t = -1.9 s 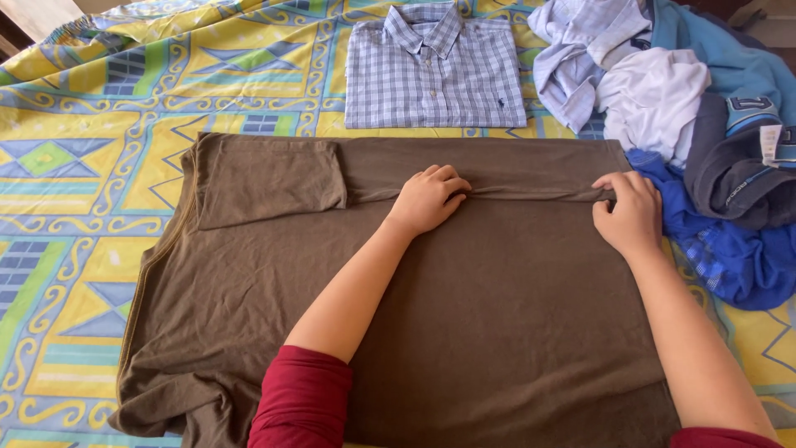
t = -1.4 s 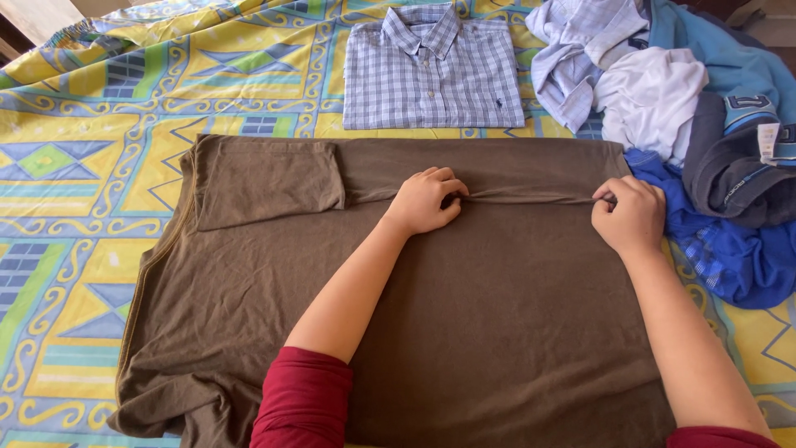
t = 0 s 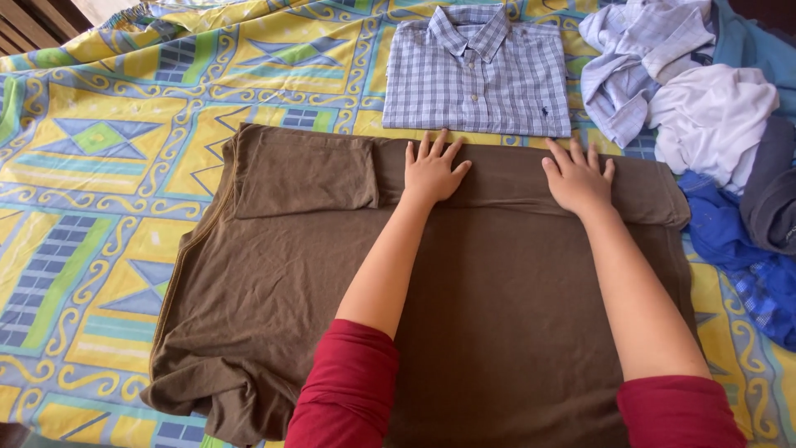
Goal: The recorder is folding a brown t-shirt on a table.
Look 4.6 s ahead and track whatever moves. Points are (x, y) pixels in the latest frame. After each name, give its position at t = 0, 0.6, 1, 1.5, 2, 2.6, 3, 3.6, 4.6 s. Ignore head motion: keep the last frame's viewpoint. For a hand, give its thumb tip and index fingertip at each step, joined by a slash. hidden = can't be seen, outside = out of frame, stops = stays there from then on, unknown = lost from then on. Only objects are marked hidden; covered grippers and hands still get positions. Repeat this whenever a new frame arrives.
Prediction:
left hand: (469, 163)/(460, 140) (474, 197)/(467, 164) (442, 174)/(444, 139) (343, 172)/(328, 147) (337, 162)/(320, 139) (329, 197)/(319, 164) (412, 196)/(405, 159) (463, 161)/(443, 137) (524, 292)/(533, 239)
right hand: (547, 160)/(548, 143) (609, 180)/(629, 156) (514, 162)/(528, 141) (357, 176)/(363, 150) (364, 177)/(369, 151) (407, 224)/(387, 202) (480, 192)/(468, 167) (510, 160)/(516, 137) (560, 269)/(555, 227)

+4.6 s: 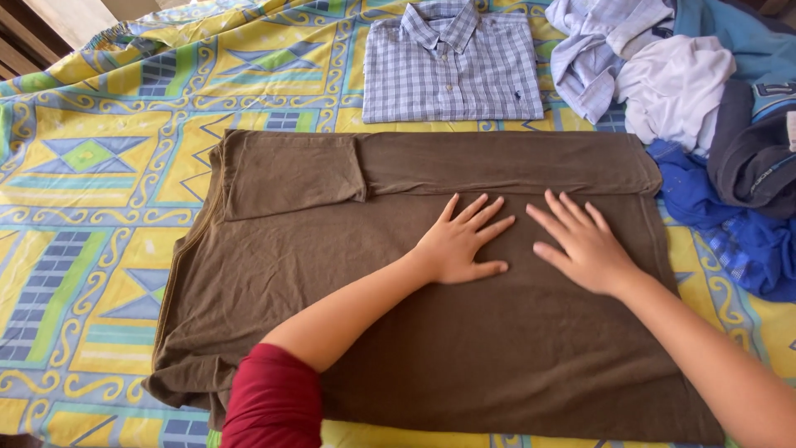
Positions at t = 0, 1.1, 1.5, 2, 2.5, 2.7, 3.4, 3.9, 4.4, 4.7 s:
brown t-shirt: (423, 276) (423, 276) (423, 276) (423, 276) (417, 259) (418, 238) (420, 230) (423, 230) (427, 220) (427, 219)
left hand: (503, 270)/(509, 220) (377, 376)/(399, 323) (344, 264)/(348, 221) (377, 423)/(404, 352) (401, 358)/(407, 341) (412, 303)/(400, 283) (337, 285)/(348, 252) (241, 336)/(232, 299) (227, 172)/(225, 167) (258, 230)/(225, 216)
right hand: (537, 247)/(530, 208) (455, 345)/(436, 291) (380, 260)/(372, 221) (440, 374)/(415, 337) (475, 409)/(458, 363) (545, 314)/(512, 303) (566, 266)/(564, 207) (375, 276)/(345, 251) (376, 236)/(369, 218) (355, 246)/(342, 208)

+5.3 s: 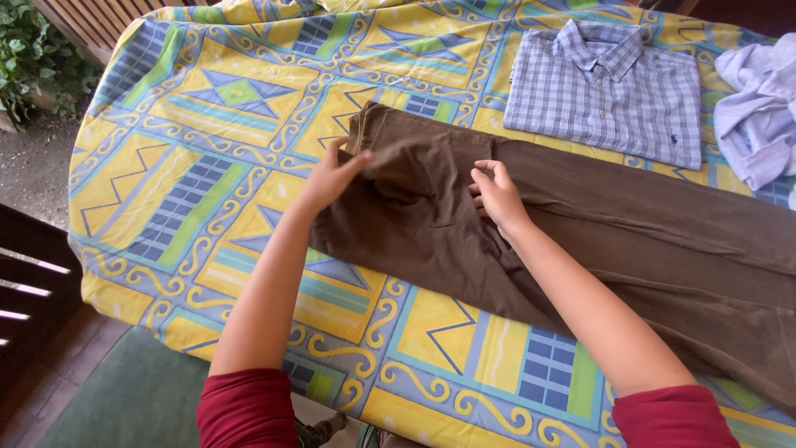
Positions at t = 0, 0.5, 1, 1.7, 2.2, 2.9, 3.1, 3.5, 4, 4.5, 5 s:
brown t-shirt: (541, 239) (539, 239) (542, 245) (542, 253) (558, 246) (579, 258) (581, 257) (582, 258) (601, 266) stops
left hand: (373, 154)/(350, 139) (347, 198)/(334, 175) (334, 216)/(303, 208) (473, 294)/(485, 241) (491, 307)/(500, 243) (488, 327)/(483, 319) (480, 324)/(478, 319) (496, 317)/(516, 282) (597, 338)/(608, 284) (576, 307)/(586, 252) (573, 328)/(583, 273)
right hand: (473, 172)/(475, 167) (476, 197)/(485, 168) (539, 282)/(549, 266) (719, 311)/(759, 336) outside outside outside outside (623, 329)/(608, 293) (678, 311)/(695, 271) (755, 324)/(762, 290)

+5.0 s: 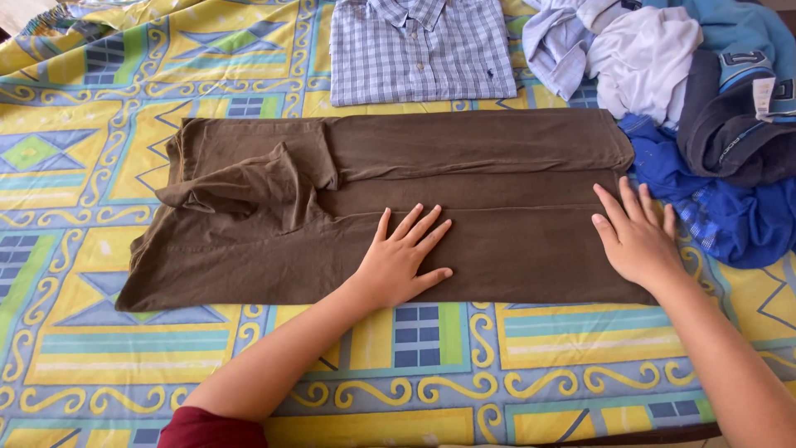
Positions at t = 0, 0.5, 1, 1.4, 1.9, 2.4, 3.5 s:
left hand: (449, 272)/(447, 220) (443, 296)/(444, 237) (445, 265)/(437, 210) (421, 289)/(414, 235) (438, 261)/(430, 212) (454, 267)/(447, 217) (493, 306)/(491, 251)
right hand: (599, 218)/(601, 188) (592, 254)/(596, 213) (475, 260)/(469, 219) (477, 274)/(469, 233) (446, 241)/(440, 204) (467, 251)/(454, 218) (565, 259)/(574, 216)

